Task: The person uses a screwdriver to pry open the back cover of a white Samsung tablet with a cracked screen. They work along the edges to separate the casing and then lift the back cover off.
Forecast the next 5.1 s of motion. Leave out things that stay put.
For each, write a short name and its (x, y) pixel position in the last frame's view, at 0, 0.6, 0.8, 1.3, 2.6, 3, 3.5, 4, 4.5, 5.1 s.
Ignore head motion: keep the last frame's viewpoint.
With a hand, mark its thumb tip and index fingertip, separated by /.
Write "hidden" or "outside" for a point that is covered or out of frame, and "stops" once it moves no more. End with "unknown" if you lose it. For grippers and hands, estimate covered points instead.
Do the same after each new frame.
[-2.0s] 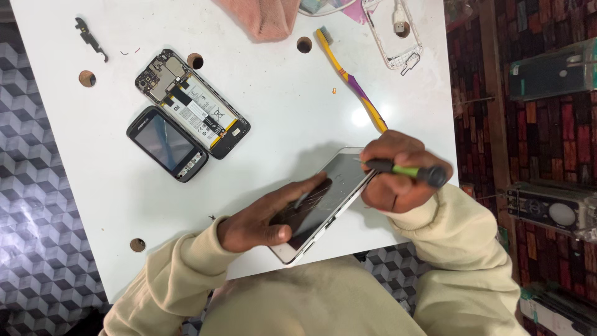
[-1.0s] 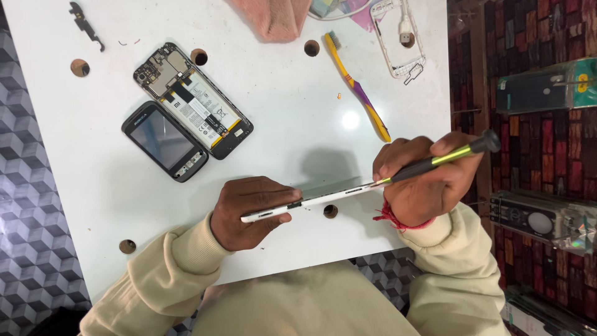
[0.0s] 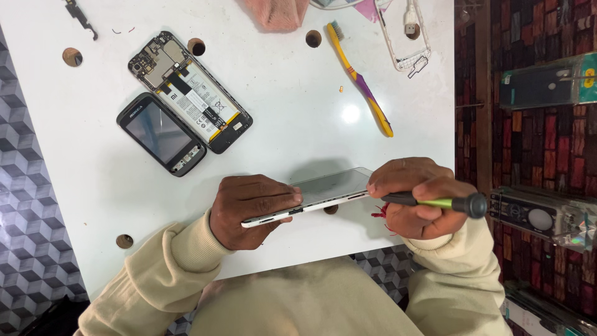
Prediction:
white Samsung tablet with cracked screen: (312, 196) (313, 196) (313, 197) (318, 196) (323, 197) stops
black and green screwdriver: (422, 201) (408, 190) (404, 178) (400, 237) (370, 261) (374, 258) (361, 264) (373, 236) (349, 216) (370, 251)
left hand: (295, 217)/(299, 198) (295, 218)/(298, 201) (294, 217)/(299, 202) (293, 218)/(299, 201) (288, 215)/(304, 206) (293, 214)/(306, 204) (293, 214)/(305, 202) (299, 213)/(307, 211) stops
right hand: (428, 209)/(423, 185) (409, 193)/(410, 185) (412, 185)/(401, 166) (407, 248)/(400, 230) (348, 252)/(347, 240) (375, 259)/(377, 240) (356, 260)/(370, 251) (359, 235)/(366, 221) (362, 218)/(360, 198) (378, 264)/(364, 240)

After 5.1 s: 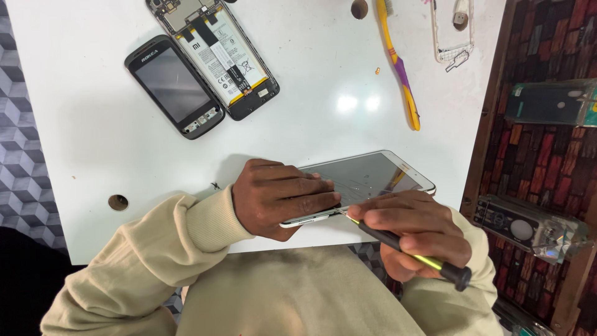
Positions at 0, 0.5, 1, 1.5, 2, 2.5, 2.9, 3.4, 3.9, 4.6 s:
white Samsung tablet with cracked screen: (353, 185) (352, 182) (350, 180) (349, 180) (344, 191) (342, 202) (341, 206) (343, 196) (341, 199) (340, 209)
black and green screwdriver: (403, 246) (407, 231) (401, 195) (395, 215) (387, 222) (386, 227) (385, 226) (377, 244) (379, 229) (383, 226)
left hand: (323, 202)/(334, 195) (319, 199)/(335, 189) (322, 203)/(333, 184) (313, 198)/(332, 186) (304, 205)/(330, 197) (304, 213)/(330, 209) (303, 217)/(331, 212) (304, 207)/(326, 197) (303, 211)/(325, 199) (303, 218)/(327, 211)
right hand: (409, 260)/(400, 235) (411, 238)/(445, 224) (409, 192)/(428, 192) (364, 227)/(367, 203) (358, 230)/(362, 207) (360, 238)/(367, 223) (360, 238)/(363, 222) (351, 233)/(365, 227) (352, 229)/(365, 218) (359, 240)/(369, 225)

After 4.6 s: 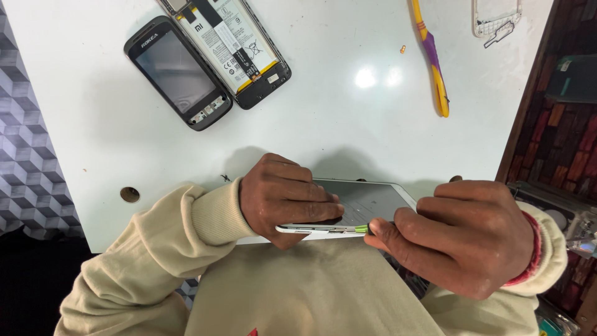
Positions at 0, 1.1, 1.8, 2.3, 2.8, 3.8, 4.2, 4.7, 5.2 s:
black and green screwdriver: (399, 230) (396, 236) (383, 267) (373, 281) (374, 281) (377, 279) (373, 281) (365, 283) (390, 240)
right hand: (372, 242)/(384, 227) (376, 249)/(376, 228) (391, 260)/(407, 269) (365, 268)/(387, 285) (361, 270)/(376, 283) (376, 265)/(390, 277) (365, 272)/(379, 286) (356, 253)/(362, 263) (370, 259)/(373, 229)

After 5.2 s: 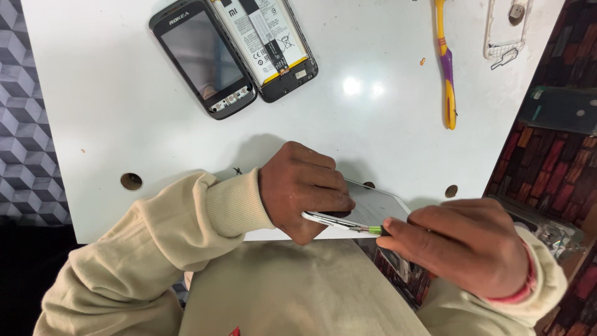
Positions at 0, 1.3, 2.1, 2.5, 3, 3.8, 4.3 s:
black and green screwdriver: (407, 237) (383, 275) (439, 251) (408, 236) (402, 226) (385, 233) (366, 260)
left hand: (318, 210)/(344, 206) (325, 209)/(345, 203) (338, 205)/(345, 195) (331, 202)/(341, 196) (336, 202)/(340, 200) (319, 218)/(338, 208) (321, 224)/(335, 212)
right hand: (384, 255)/(392, 226) (368, 255)/(388, 262) (415, 264)/(418, 233) (394, 247)/(403, 228) (385, 240)/(387, 217) (378, 248)/(383, 228) (371, 255)/(370, 248)

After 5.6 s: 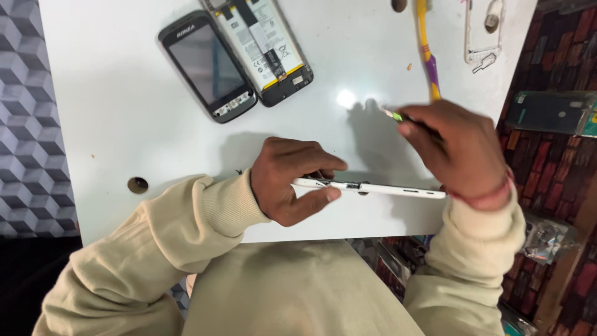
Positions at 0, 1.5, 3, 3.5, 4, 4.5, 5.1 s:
white Samsung tablet with cracked screen: (366, 189) (334, 121) (374, 141) (380, 158) (379, 175) (386, 177) (394, 186)
black and green screwdriver: (422, 127) (302, 125) stops
left hand: (337, 192)/(338, 170) (253, 109)/(280, 120) (327, 151)/(332, 146) (324, 173)/(337, 159) (328, 184)/(341, 171) (336, 191)/(344, 174) (339, 184)/(342, 178)
right hand: (399, 135)/(401, 118) (391, 114)/(403, 78) (428, 115)/(440, 96) (442, 141)/(459, 124) (440, 169)/(465, 162) (433, 168)/(460, 170) (438, 173)/(469, 191)

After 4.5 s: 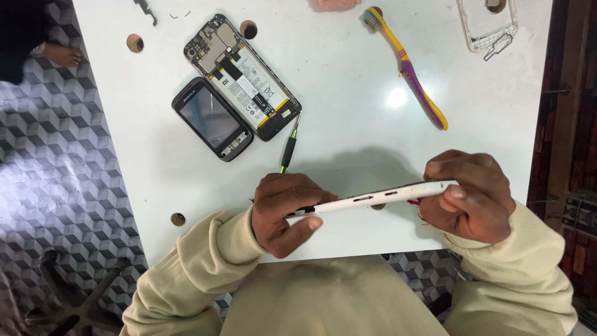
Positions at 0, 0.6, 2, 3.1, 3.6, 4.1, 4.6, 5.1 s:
white Samsung tablet with cracked screen: (371, 198) (383, 205) (364, 211) (343, 259) (332, 255) (333, 243) (331, 241) (327, 238)
left hand: (316, 217)/(328, 199) (325, 209)/(333, 200) (347, 219)/(347, 200) (347, 254)/(352, 191) (347, 254)/(338, 185) (354, 254)/(334, 171) (351, 254)/(335, 169) (356, 250)/(330, 164)
right hand: (434, 180)/(450, 184) (440, 185)/(460, 207) (415, 233)/(450, 214) (362, 282)/(404, 276) (336, 253)/(376, 248) (340, 231)/(376, 229) (338, 260)/(365, 221) (361, 279)/(359, 213)

